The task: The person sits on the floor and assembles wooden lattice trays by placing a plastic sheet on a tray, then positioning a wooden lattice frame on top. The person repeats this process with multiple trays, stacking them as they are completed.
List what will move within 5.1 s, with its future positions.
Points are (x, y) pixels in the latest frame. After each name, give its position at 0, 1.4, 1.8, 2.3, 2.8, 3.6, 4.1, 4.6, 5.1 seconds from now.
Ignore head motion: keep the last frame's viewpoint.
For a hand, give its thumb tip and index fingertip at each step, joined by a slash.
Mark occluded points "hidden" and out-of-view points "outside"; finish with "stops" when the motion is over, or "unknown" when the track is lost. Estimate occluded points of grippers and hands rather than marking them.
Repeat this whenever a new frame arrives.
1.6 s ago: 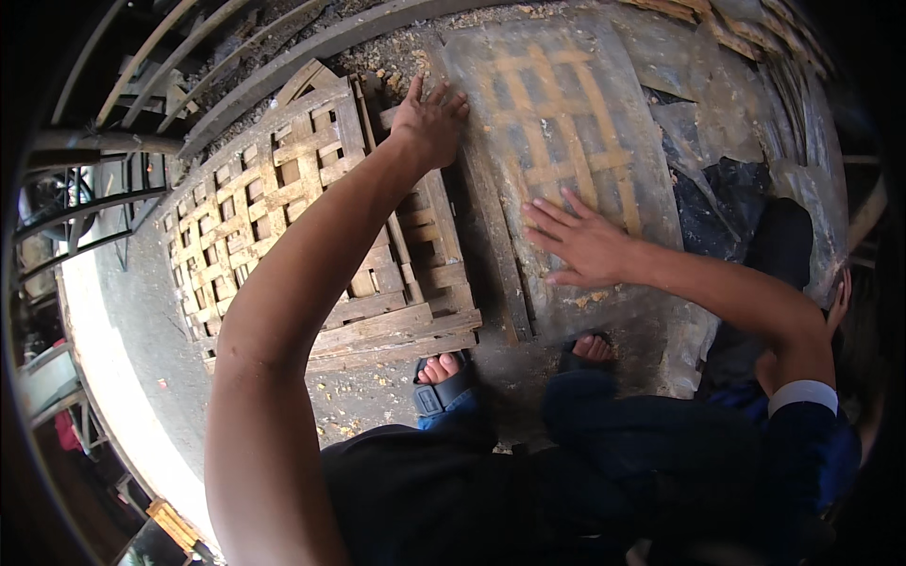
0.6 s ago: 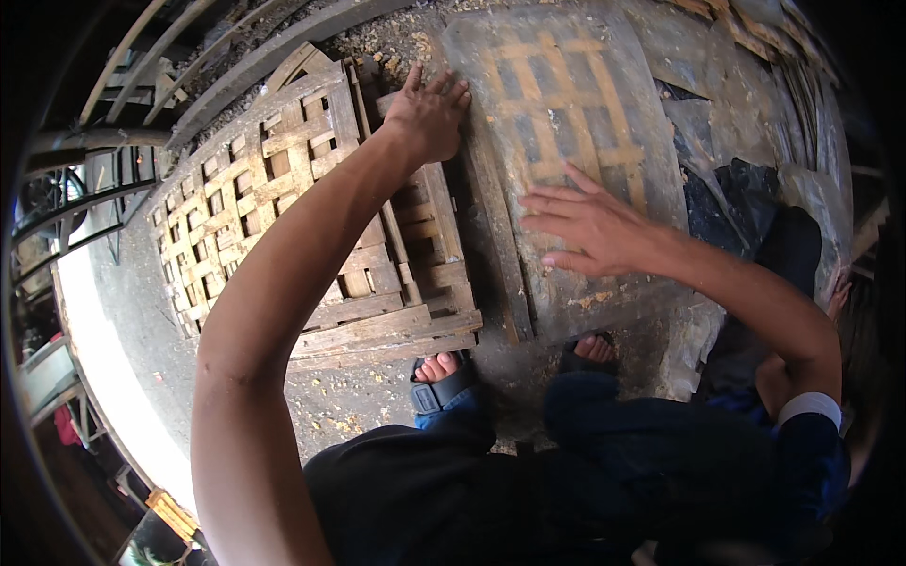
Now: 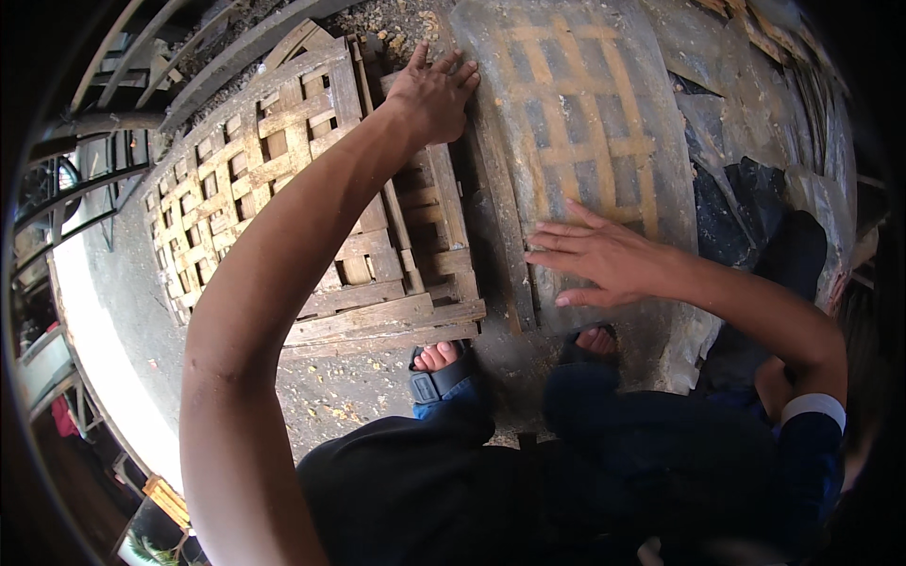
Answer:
translucent plastic sheet: (580, 139) (587, 169) (591, 166) (592, 165) (593, 166) (589, 162) stops
left hand: (455, 107)/(470, 72) (463, 182)/(478, 137) (468, 181)/(484, 136) (495, 211)/(512, 169) (486, 209)/(499, 165) (484, 209)/(492, 169) stops
right hand: (559, 291)/(533, 238) (629, 342)/(615, 322) (603, 330)/(576, 302) (615, 321)/(599, 290) (616, 329)/(603, 306) (643, 332)/(635, 317) (647, 301)/(637, 287) (670, 296)/(664, 285) (615, 333)/(611, 316)

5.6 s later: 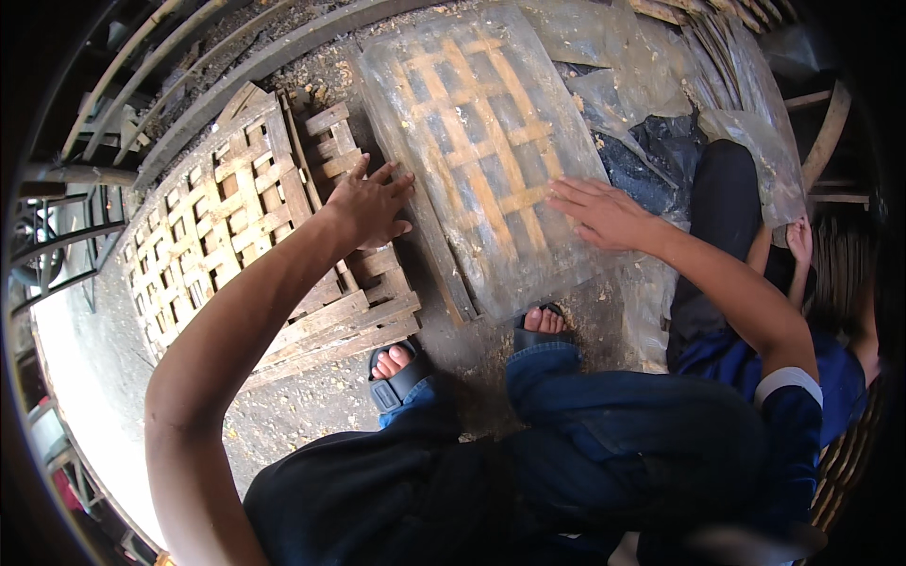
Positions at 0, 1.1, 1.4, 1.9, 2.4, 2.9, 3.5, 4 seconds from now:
woven wooden lattice tray: (222, 231) (222, 231) (222, 231) (222, 231) (222, 231) (222, 231) (222, 231) (209, 250)
left hand: (408, 226)/(408, 188) (399, 185)/(422, 156) (406, 200)/(424, 173) (394, 179)/(412, 160) (299, 119)/(308, 95) (273, 140)/(277, 103) (274, 143)/(289, 110) (245, 147)/(250, 107)
right hand: (580, 232)/(558, 203) (604, 191)/(602, 166) (597, 189)/(602, 166) (614, 165)/(610, 152) (598, 175)/(597, 152) (537, 238)/(533, 227) (480, 242)/(465, 243) (471, 246)/(464, 247)

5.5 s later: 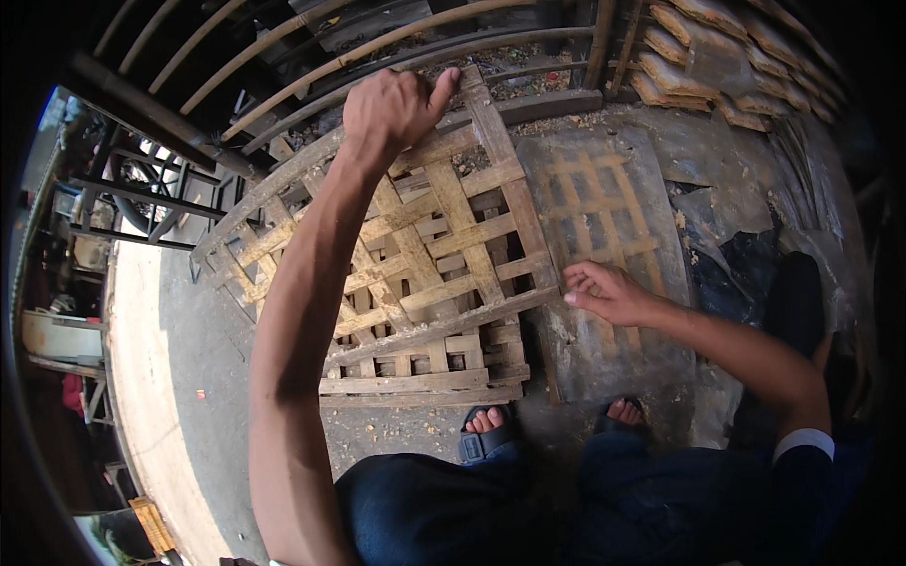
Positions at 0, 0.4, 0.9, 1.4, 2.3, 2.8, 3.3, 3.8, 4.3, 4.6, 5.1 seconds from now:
woven wooden lattice tray: (389, 241) (432, 238) (454, 230) (476, 234) (476, 239) (472, 232) (470, 233) (514, 66) (527, 186) (526, 189) (540, 178)
left hand: (456, 74)/(408, 114) (554, 72)/(492, 87) (462, 99)/(419, 106) (382, 139)/(365, 159) (477, 123)/(466, 120) (471, 142)/(449, 133) (432, 164)/(396, 162) (368, 36)/(319, 28) (421, 225)/(426, 177) (415, 237)/(424, 186) (411, 236)/(416, 184)
right hand: (569, 299)/(567, 279) (576, 232)/(577, 250) (582, 215)/(584, 236) (621, 201)/(626, 222) (631, 223)/(632, 237) (630, 220)/(631, 234) (617, 205)/(622, 226) (661, 115)/(654, 116) (650, 226)/(643, 203) (656, 221)/(642, 196) (668, 207)/(652, 186)

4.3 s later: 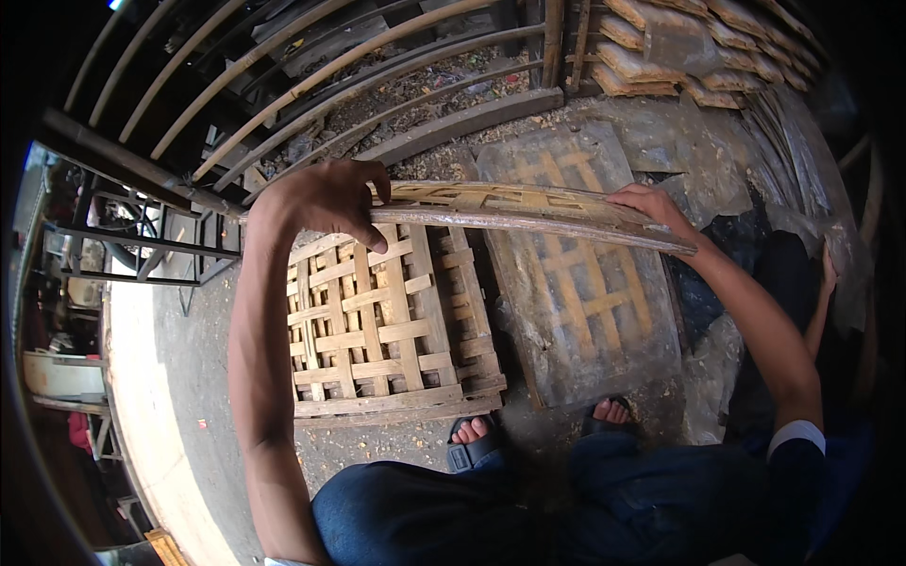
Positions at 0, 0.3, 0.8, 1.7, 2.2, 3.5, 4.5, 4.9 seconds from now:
woven wooden lattice tray: (474, 202) (473, 205) (481, 193) (496, 147) (510, 104) (591, 240) (576, 255) (577, 258)
left hand: (375, 252)/(379, 202) (371, 265)/(378, 211) (365, 265)/(367, 212) (439, 105)/(438, 69) (453, 57)/(431, 22) (498, 202)/(488, 204) (487, 223)/(486, 218) (458, 255)/(466, 253)
right hand: (619, 222)/(609, 200) (625, 217)/(608, 192) (636, 201)/(617, 182) (668, 163)/(662, 143) (748, 122)/(743, 67) (686, 197)/(684, 214) (665, 259)/(669, 241) (669, 262)/(673, 246)

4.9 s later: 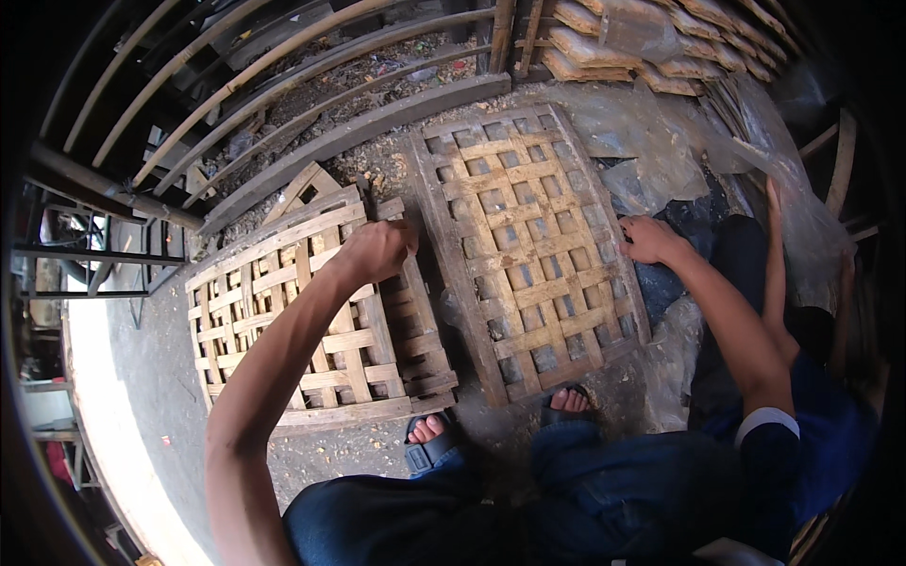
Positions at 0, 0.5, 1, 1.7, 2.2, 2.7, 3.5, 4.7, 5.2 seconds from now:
left hand: (399, 250)/(407, 248) (396, 278)/(406, 269) (393, 279)/(401, 268) (239, 234)/(235, 244) (252, 214)/(251, 218) stops
right hand: (621, 246)/(625, 230) (619, 140)/(616, 121) (567, 252)/(556, 243) (475, 253)/(458, 225) (478, 255)/(465, 239) (476, 259)/(475, 253) (465, 258)/(472, 259) (483, 331)/(476, 326) (548, 259)/(535, 218)

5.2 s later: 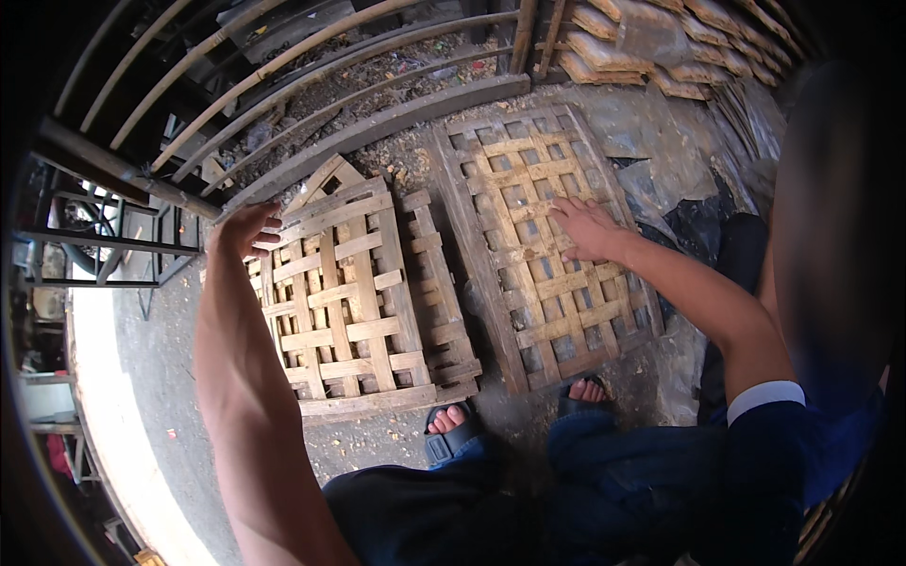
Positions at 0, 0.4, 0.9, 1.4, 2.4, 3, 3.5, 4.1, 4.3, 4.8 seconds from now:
left hand: (277, 203)/(278, 209) (281, 199)/(281, 205) (275, 201)/(276, 208) (283, 196)/(284, 202) (284, 200)/(283, 207) (291, 203)/(290, 210) (298, 208)/(298, 215) (308, 206)/(308, 216) (310, 197)/(309, 205) (297, 194)/(296, 199)
right hand: (568, 253)/(556, 213) (570, 252)/(557, 221) (568, 250)/(561, 231) (576, 255)/(569, 238) (570, 253)/(564, 228) (524, 231)/(513, 200) (475, 206)/(463, 186) (478, 200)/(481, 200) (525, 189)/(522, 186) (646, 186)/(644, 176)

